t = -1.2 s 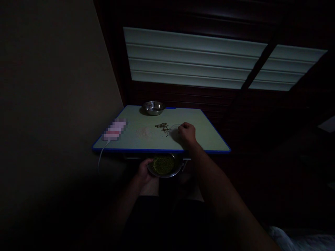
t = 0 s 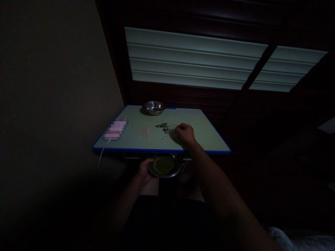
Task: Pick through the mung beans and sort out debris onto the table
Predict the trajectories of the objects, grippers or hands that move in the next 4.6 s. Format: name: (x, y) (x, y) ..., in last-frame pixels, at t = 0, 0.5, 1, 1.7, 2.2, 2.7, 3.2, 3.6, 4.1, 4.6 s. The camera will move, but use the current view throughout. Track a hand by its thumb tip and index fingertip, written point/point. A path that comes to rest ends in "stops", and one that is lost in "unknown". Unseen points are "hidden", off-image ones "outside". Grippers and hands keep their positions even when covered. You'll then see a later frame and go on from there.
clear plastic scraper: (172, 129) (173, 128) (172, 128) (173, 129) (172, 129) (169, 130) (165, 132) (162, 137) (162, 143) (162, 144)
right hand: (177, 129)/(176, 131) (178, 128)/(177, 130) (176, 128)/(175, 130) (177, 128)/(176, 130) (177, 129)/(176, 131) (175, 130)/(174, 131) (171, 133)/(172, 135) (169, 137)/(171, 139) (169, 144)/(171, 145) (169, 144)/(173, 146)

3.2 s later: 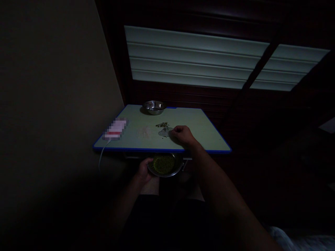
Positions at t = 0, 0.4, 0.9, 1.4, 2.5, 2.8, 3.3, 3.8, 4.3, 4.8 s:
clear plastic scraper: (165, 132) (163, 136) (162, 143) (162, 143) (175, 124) (177, 125) (176, 126) (174, 127) stops
right hand: (171, 132)/(172, 134) (169, 137)/(171, 139) (169, 143)/(172, 145) (169, 143)/(173, 145) (180, 126)/(180, 126) (182, 125)/(181, 126) (180, 127)/(179, 128) (179, 128)/(178, 128) (178, 129)/(177, 129) (176, 129)/(175, 129)

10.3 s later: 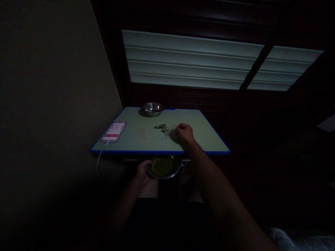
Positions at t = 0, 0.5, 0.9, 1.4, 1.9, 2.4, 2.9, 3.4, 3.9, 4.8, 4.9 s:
clear plastic scraper: (172, 130) (172, 130) (173, 128) (172, 129) (172, 130) (170, 130) (171, 129) (169, 130) (169, 130) (166, 131) (165, 132)

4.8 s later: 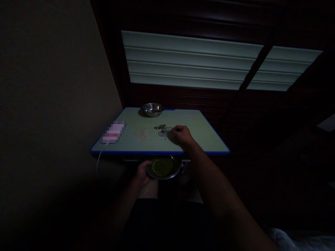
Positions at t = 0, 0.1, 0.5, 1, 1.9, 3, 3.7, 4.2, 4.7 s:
clear plastic scraper: (166, 132) (165, 132) (164, 135) (163, 138) (162, 145) (162, 144) (164, 135) (173, 125) (171, 128)
right hand: (171, 131)/(171, 133) (171, 132)/(171, 133) (171, 135)/(167, 129) (168, 140)/(166, 133) (168, 148)/(165, 141) (168, 146)/(166, 141) (170, 136)/(172, 136) (177, 128)/(177, 126) (175, 130)/(174, 129)

